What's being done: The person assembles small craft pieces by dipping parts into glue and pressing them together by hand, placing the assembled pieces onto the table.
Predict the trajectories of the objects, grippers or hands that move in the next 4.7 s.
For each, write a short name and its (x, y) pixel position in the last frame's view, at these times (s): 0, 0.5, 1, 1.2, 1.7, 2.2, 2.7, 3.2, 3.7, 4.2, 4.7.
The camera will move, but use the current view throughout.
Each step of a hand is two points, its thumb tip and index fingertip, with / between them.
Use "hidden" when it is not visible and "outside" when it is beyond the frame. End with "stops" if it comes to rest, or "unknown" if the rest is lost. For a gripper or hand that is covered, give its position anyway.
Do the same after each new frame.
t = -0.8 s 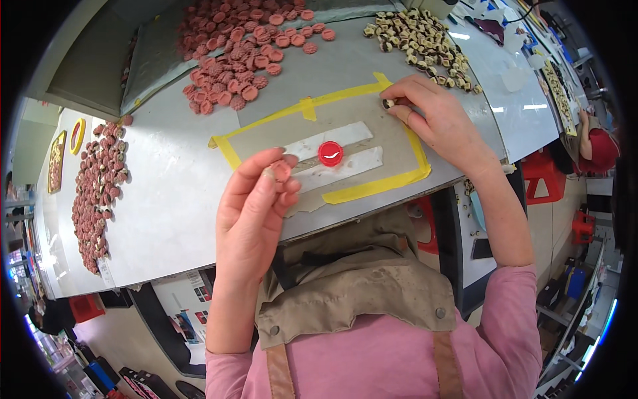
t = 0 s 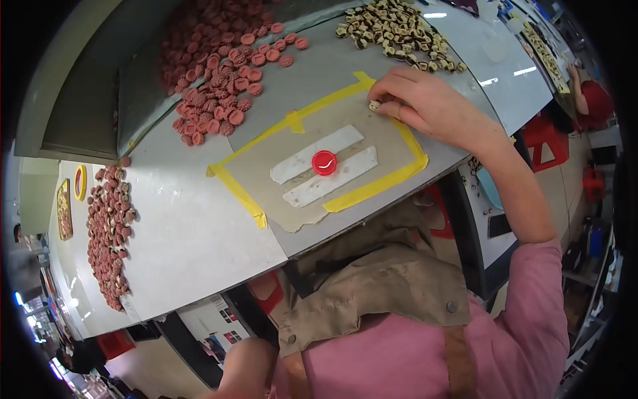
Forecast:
pink textured cap: hidden hidden (238, 210) (263, 188) (271, 191) (282, 188) (290, 186) (311, 200) (331, 206) hidden hidden
cream and brown figurine: (375, 105) (378, 103) (381, 104) (362, 117) (320, 168) (326, 163) (298, 187) (321, 200) (340, 205) (211, 179) hidden
right hand: (385, 109)/(382, 98) (387, 109)/(377, 92) (391, 109)/(382, 98) (376, 125)/(367, 111) (338, 169)/(323, 158) (340, 165)/(329, 154) (311, 192)/(298, 175) (330, 216)/(323, 190) (335, 213)/(331, 192) (396, 92)/(387, 76) (374, 63)/(366, 55)

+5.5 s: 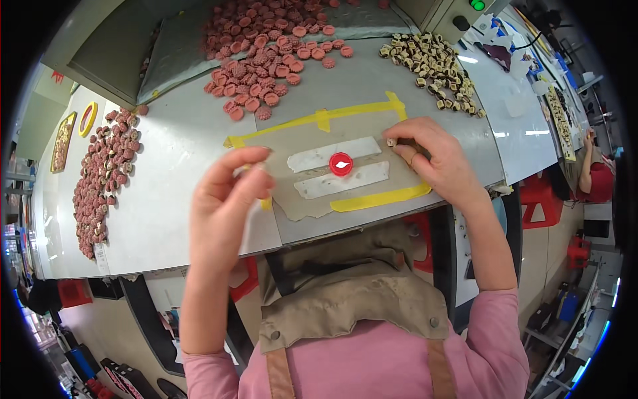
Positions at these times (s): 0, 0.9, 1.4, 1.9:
pink textured cap: (260, 171) (287, 173) (288, 177) (300, 177)
cream and brown figurine: (391, 143) (369, 155) (338, 167) (345, 162)
left hand: (256, 169)/(264, 153) (275, 180)/(284, 151) (277, 186)/(286, 157) (290, 185)/(294, 157)
right hand: (403, 151)/(395, 136) (384, 160)/(378, 145) (353, 172)/(345, 159) (360, 168)/(353, 156)

